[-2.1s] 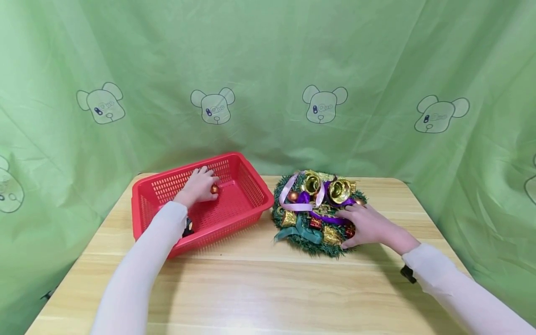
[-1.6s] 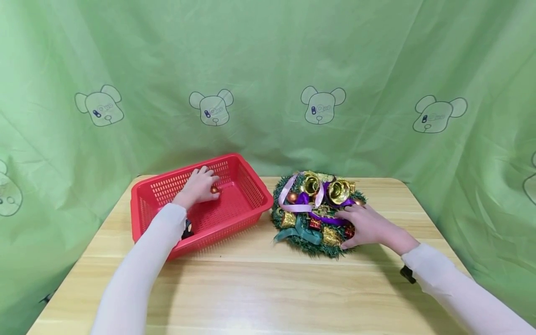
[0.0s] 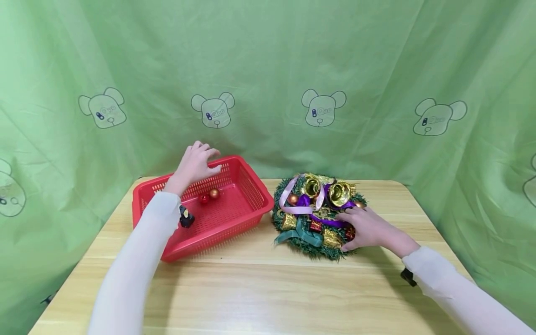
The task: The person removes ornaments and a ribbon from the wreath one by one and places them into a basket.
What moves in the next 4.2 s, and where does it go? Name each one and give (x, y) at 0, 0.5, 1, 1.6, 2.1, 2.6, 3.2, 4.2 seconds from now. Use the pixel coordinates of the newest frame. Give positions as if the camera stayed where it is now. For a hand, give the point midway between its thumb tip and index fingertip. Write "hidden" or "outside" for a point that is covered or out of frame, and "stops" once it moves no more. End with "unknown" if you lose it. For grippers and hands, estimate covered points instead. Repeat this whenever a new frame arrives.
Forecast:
left hand: (234, 161) (256, 159) (280, 166) (307, 178) (314, 187) (313, 192) (309, 196) (307, 198)

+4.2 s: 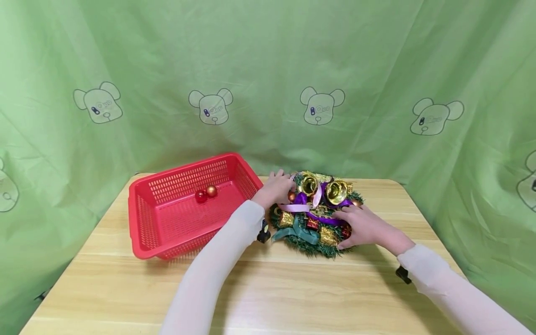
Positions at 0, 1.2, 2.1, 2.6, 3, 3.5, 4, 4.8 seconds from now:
small gold ball ornament: (291, 196) (294, 190) (291, 184) (289, 178) (288, 179) (290, 179) (293, 176) (304, 162)
left hand: (304, 196) (308, 190) (304, 185) (302, 180) (302, 182) (305, 182) (308, 179) (318, 164)

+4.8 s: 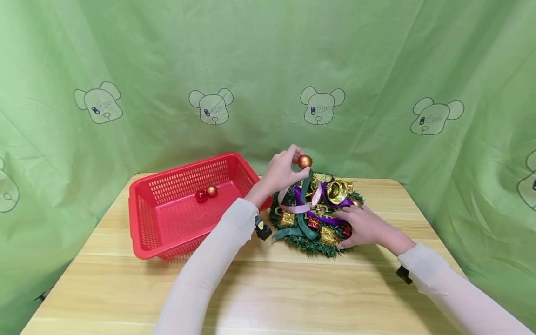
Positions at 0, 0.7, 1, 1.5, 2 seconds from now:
small gold ball ornament: (305, 162) (299, 184) (301, 182) (306, 177) (298, 168)
left hand: (318, 164) (310, 187) (314, 186) (320, 179) (311, 171)

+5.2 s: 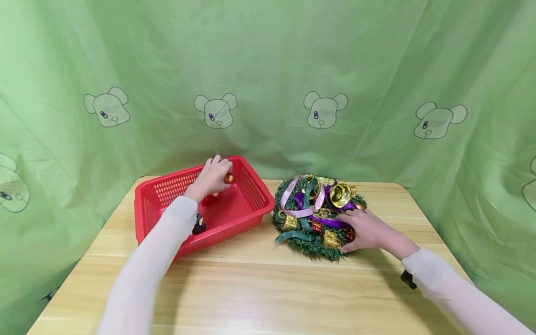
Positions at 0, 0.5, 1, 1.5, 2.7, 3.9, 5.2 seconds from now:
small gold ball ornament: (229, 178) (230, 182) (229, 185) (228, 185) (228, 187) (229, 189) hidden
left hand: (245, 179) (246, 183) (245, 186) (245, 186) (244, 188) (245, 187) (281, 165)

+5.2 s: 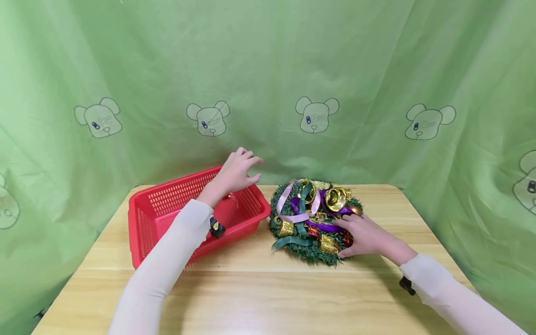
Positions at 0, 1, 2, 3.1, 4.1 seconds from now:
left hand: (275, 170) (325, 197) (325, 210) (327, 202) (325, 205)

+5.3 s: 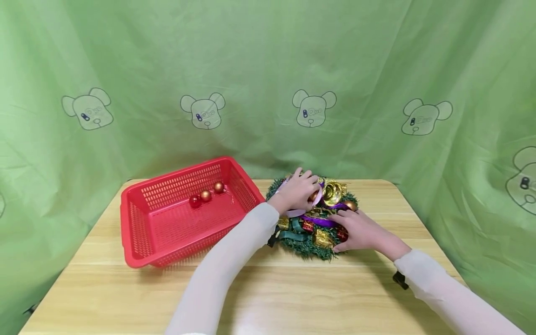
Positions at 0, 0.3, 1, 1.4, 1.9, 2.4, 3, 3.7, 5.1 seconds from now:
small gold ball ornament: (312, 197) (311, 195) (307, 191) (304, 188) (294, 178) (275, 168) (243, 159) (214, 163) (224, 178)
left hand: (329, 197) (327, 195) (320, 190) (315, 187) (306, 178) (286, 168) (255, 161) (229, 165) (238, 180)

